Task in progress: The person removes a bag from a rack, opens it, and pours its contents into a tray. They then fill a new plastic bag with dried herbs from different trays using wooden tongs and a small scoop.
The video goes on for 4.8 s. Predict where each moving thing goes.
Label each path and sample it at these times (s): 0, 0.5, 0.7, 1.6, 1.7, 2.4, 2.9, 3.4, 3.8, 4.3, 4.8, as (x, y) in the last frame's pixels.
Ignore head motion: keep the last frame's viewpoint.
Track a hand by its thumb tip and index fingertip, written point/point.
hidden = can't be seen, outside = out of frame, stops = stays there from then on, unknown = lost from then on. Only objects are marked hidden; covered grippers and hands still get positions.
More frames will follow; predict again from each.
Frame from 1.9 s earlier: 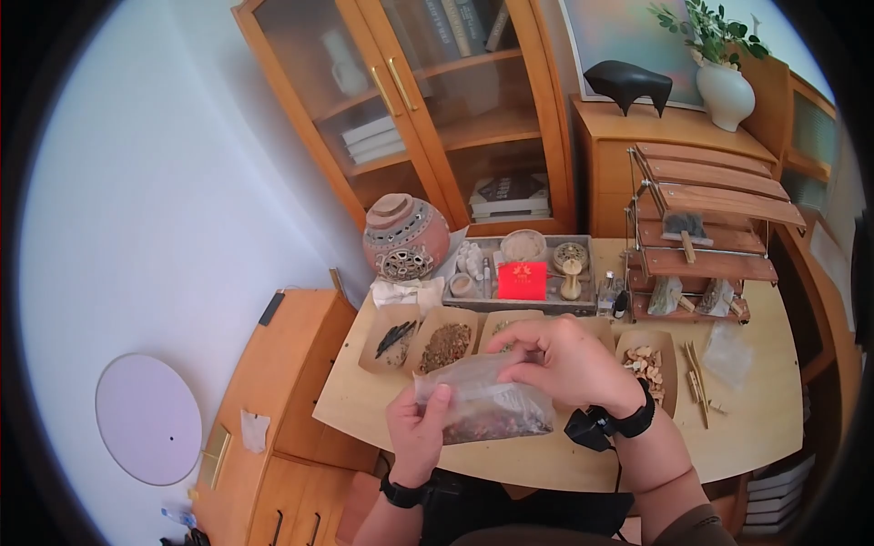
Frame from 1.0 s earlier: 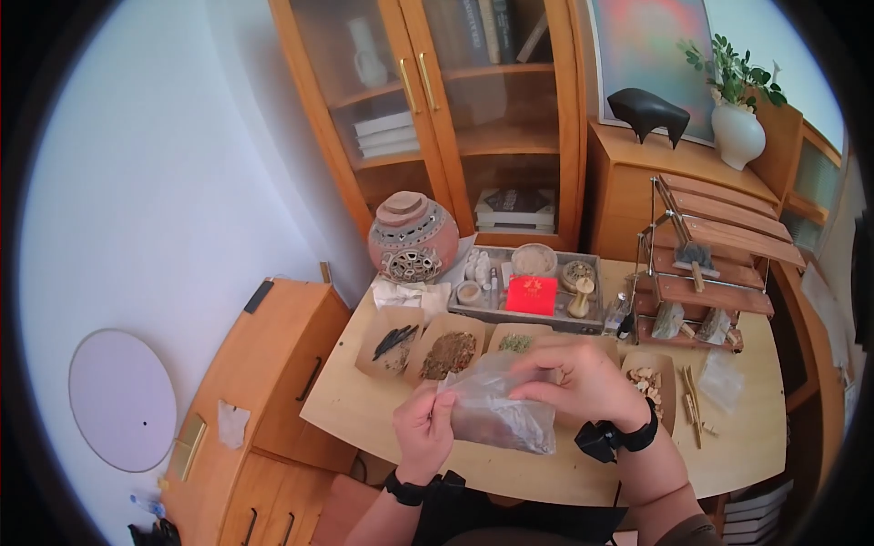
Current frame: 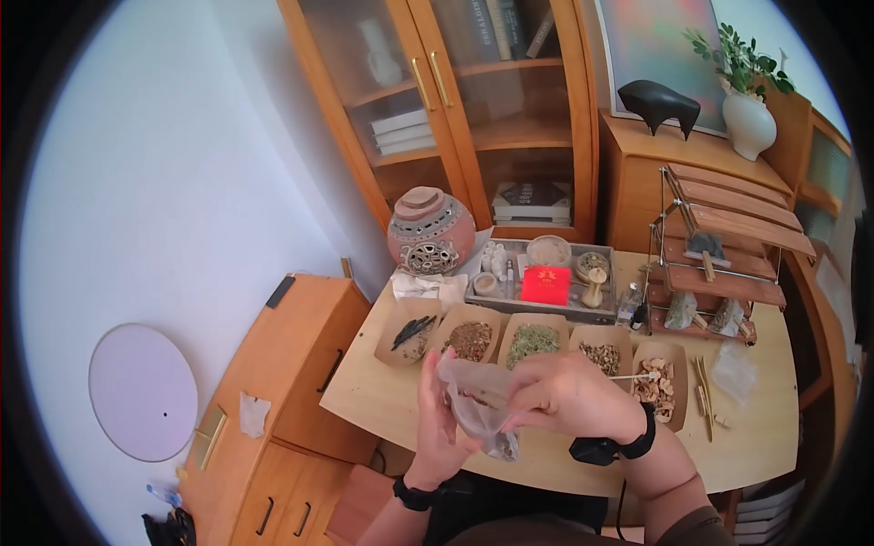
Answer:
clear plastic bag for reddish-brown herbs: (481, 405) (474, 400) (475, 394) (462, 393) (462, 394) (459, 403) (460, 401) (460, 400) (414, 375) (397, 338) (424, 330)
left hand: (474, 425)/(431, 352) (507, 431)/(427, 368) (499, 427)/(423, 369) (427, 385)/(463, 364) (435, 388)/(475, 369) (432, 389)/(461, 371) (417, 388)/(445, 369) (420, 389)/(444, 370) (393, 384)/(406, 363) (388, 354)/(383, 334) (416, 342)/(406, 324)
right hand: (513, 432)/(517, 418) (514, 410)/(492, 378) (511, 406)/(485, 368) (498, 410)/(477, 378) (496, 419)/(476, 388) (484, 430)/(466, 408) (505, 422)/(491, 404) (510, 412)/(509, 403) (499, 429)/(484, 402) (476, 477)/(466, 468) (478, 476)/(468, 469)

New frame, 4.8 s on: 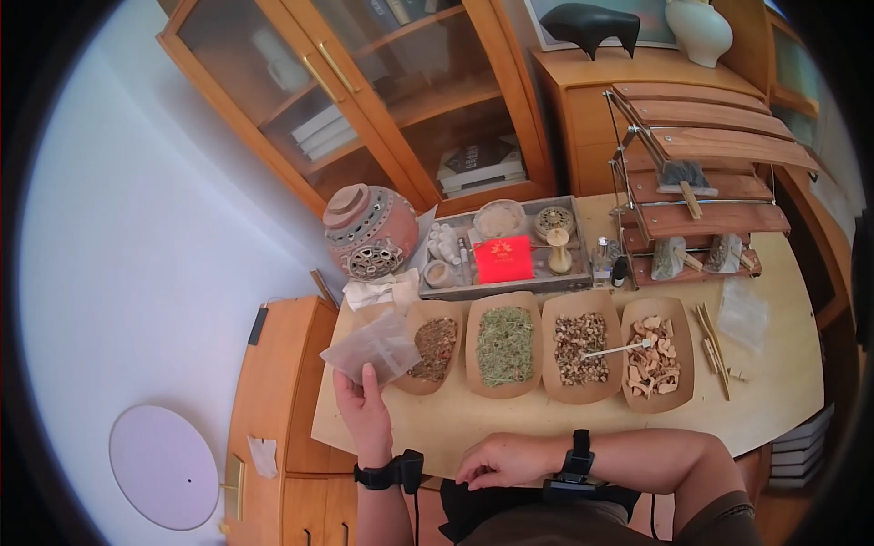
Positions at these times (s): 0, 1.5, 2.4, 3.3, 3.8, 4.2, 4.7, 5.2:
clear plastic bag for reddish-brown herbs: (373, 349) (394, 334) (386, 336) (404, 336) (362, 334) (350, 382) (515, 341) (720, 322)
left hand: (366, 366)/(354, 347) (386, 349)/(367, 336) (374, 353)/(360, 346) (391, 352)/(376, 342) (335, 350)/(351, 338) (341, 384)/(360, 366) (492, 359)/(496, 353) (715, 340)/(694, 295)
right hand: (471, 488)/(459, 482) (473, 487)/(460, 482) (473, 487)/(461, 483) (473, 487)/(461, 482) (473, 487)/(461, 482) (471, 488)/(460, 483) (471, 486)/(464, 484) (519, 459)/(508, 452)

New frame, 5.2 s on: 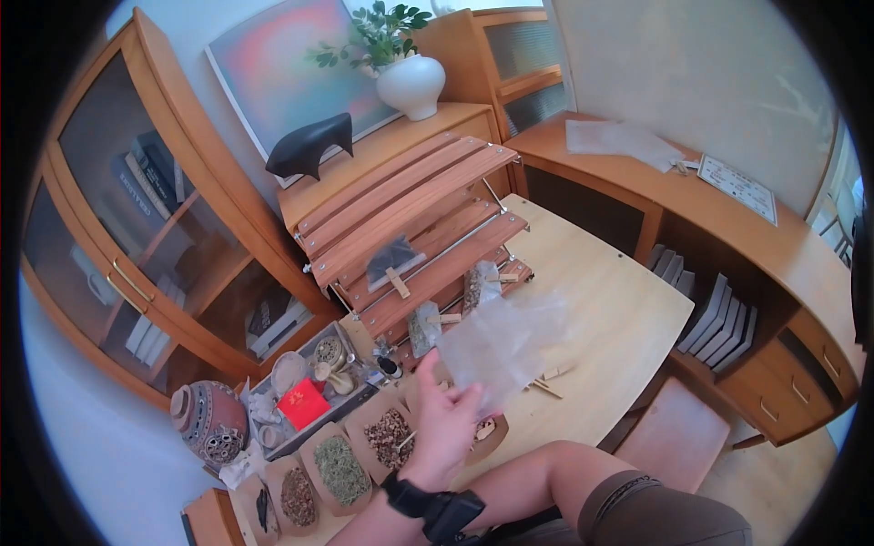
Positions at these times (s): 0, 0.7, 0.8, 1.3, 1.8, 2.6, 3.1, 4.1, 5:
clear plastic bag for reddish-brown herbs: (497, 351) (530, 338) stops
small zip bag of black herb strips: (393, 262) (393, 262) (393, 262) (393, 262) (393, 262) (393, 262) (395, 259) (407, 295) outside
wooden clothespin: (397, 283) (397, 283) (397, 283) (397, 283) (397, 283) (397, 283) (402, 287) (392, 290) outside
left hand: (477, 381)/(443, 355) (578, 429)/(566, 403) (579, 473)/(579, 449) (356, 541)/(350, 529) (371, 487)/(366, 474) (436, 363)/(422, 330) (397, 294)/(396, 274) (379, 308)/(380, 287) outside
right hand: outside/(390, 545) outside outside outside outside outside outside outside outside

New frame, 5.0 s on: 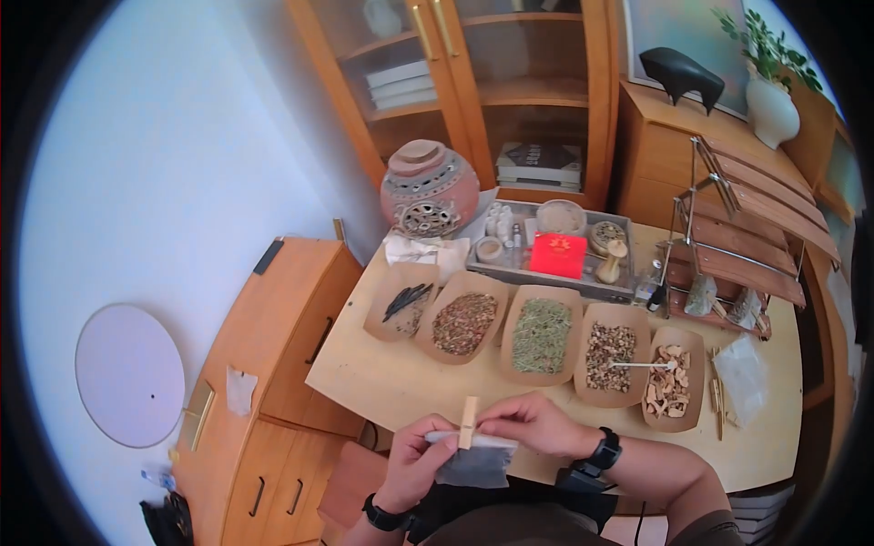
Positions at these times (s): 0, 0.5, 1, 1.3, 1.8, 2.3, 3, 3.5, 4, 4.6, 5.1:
small zip bag of black herb strips: (474, 460) (518, 419) (522, 412) (510, 408) (513, 405) (522, 402) (509, 400) (492, 410) stops
wooden clothespin: (468, 422) (522, 391) (558, 350) hidden hidden hidden hidden hidden hidden hidden hidden
left hand: (453, 437)/(458, 442) (500, 404)/(503, 404) (513, 407)/(519, 401) (501, 395)/(509, 396) (502, 402)/(516, 395) (508, 404)/(517, 385) (464, 408)/(452, 402) (486, 415)/(490, 421) (491, 419)/(496, 414) (500, 421)/(505, 411) (498, 418)/(503, 409)
right hand: (485, 433)/(472, 433) (506, 383)/(503, 387) (552, 337)/(542, 346) (525, 390)/(516, 370) (521, 390)/(519, 372) (531, 374)/(534, 366) (525, 404)/(529, 396) (506, 433)/(504, 418) (512, 424)/(513, 412) (519, 412)/(512, 401) (518, 413)/(508, 404)

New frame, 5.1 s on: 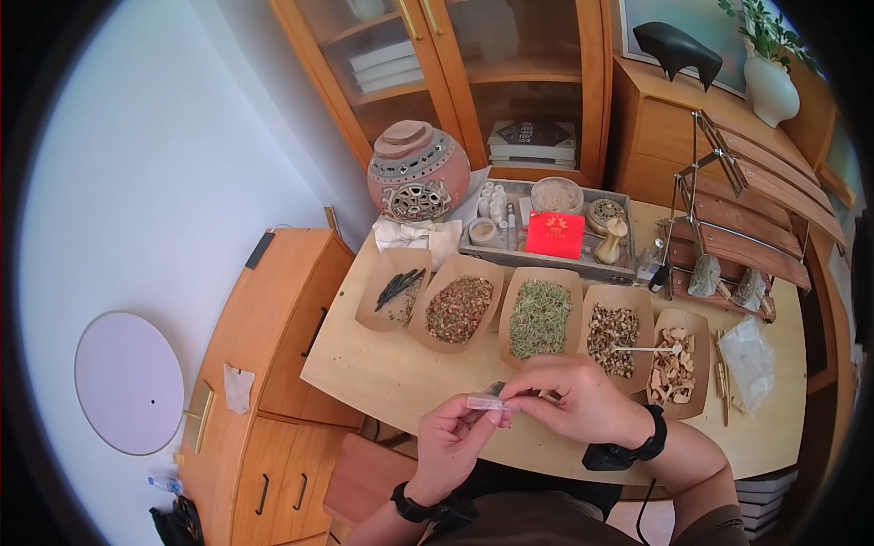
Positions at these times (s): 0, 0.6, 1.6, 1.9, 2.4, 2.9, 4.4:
small zip bag of black herb strips: (492, 400) (498, 401) (513, 409) (509, 409) (518, 414) (509, 414) (484, 377)
left hand: (496, 411)/(501, 401) (500, 417)/(499, 415) (495, 433)/(492, 435) (489, 429)/(486, 429) (493, 435)/(488, 440) (540, 438)/(496, 368) (442, 416)/(429, 360)
right hand: (517, 406)/(506, 397) (518, 417)/(518, 411) (534, 390)/(545, 386) (537, 418)/(526, 411) (555, 414)/(558, 408) (544, 438)/(530, 420) (556, 379)/(534, 357)

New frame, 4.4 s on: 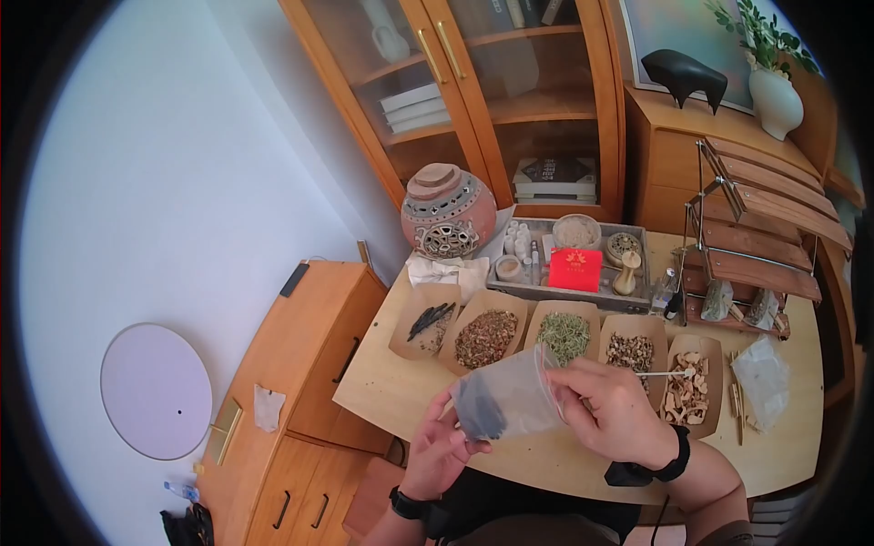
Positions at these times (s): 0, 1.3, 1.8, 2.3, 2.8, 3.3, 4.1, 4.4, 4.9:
small zip bag of black herb strips: (505, 397) (402, 315) (409, 309) (419, 312) stops
left hand: (466, 433)/(456, 383) (363, 313)/(359, 298) (384, 292)/(383, 281) (391, 282)/(386, 280) (402, 278)/(398, 273) (399, 277)/(398, 274) (393, 280)/(389, 278) (399, 283)/(397, 278) (394, 279)/(389, 277)
right hand: (568, 398)/(548, 379) (494, 474)/(488, 466) stops

